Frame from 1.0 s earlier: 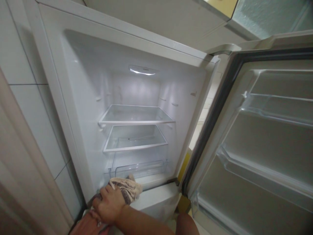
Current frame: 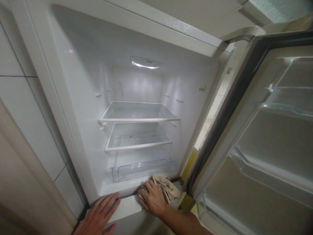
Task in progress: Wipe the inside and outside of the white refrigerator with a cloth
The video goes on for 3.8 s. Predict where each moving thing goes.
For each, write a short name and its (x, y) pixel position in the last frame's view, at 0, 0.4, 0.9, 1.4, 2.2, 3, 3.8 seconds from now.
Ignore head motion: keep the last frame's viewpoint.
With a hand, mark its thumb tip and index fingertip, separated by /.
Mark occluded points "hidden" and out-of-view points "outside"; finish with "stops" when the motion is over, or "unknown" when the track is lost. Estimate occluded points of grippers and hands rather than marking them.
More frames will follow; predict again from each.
brown and cream patterned cloth: (163, 191) (168, 191) (172, 187) (167, 189) (148, 202) (140, 203) (107, 198)
left hand: (112, 217)/(120, 200) (112, 217)/(120, 199) (112, 218)/(120, 200) (112, 217)/(120, 201) (127, 203)/(126, 192) (140, 195)/(135, 193) (112, 200)/(112, 187)
right hand: (139, 197)/(139, 193) (146, 189)/(145, 187) (157, 191)/(152, 183) (151, 192)/(148, 187) (146, 183)/(143, 174) (157, 189)/(153, 184) (155, 201)/(153, 196)

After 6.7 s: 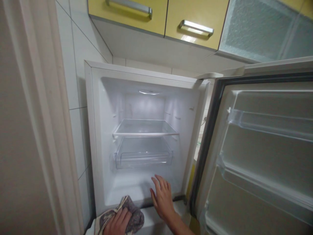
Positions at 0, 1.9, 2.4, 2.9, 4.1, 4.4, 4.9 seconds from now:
brown and cream patterned cloth: (125, 217) (98, 104) (102, 111) hidden (102, 132) (110, 193) (160, 207)
left hand: (121, 230)/(130, 214) (109, 102)/(85, 90) (109, 119)/(97, 101) unknown

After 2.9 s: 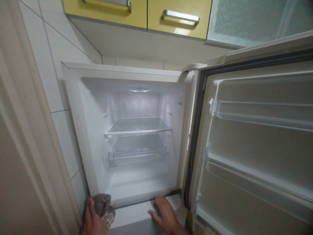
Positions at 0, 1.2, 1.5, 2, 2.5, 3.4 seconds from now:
brown and cream patterned cloth: hidden (89, 132) (104, 190) (157, 202) (137, 193) (142, 189)
right hand: (152, 211)/(154, 209) (150, 214)/(153, 209) (151, 215)/(153, 212) outside/(158, 224) outside/(163, 221) (149, 204)/(149, 180)

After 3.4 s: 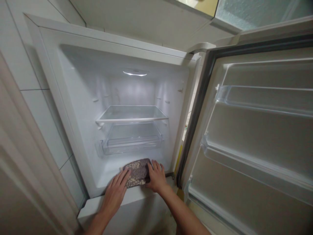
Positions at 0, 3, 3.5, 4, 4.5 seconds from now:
brown and cream patterned cloth: (137, 173) hidden (125, 161) (129, 159) (134, 156)
left hand: (123, 183)/(131, 170) (120, 194)/(126, 180) (117, 192)/(126, 177) stops

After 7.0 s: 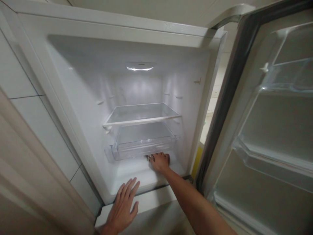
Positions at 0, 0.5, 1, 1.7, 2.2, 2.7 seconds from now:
brown and cream patterned cloth: (157, 159) (154, 160) (141, 165) (149, 159) (137, 165) (123, 170)
right hand: (150, 159)/(150, 157) (147, 164)/(147, 160) (138, 172)/(138, 166) (145, 162)/(145, 158) unknown

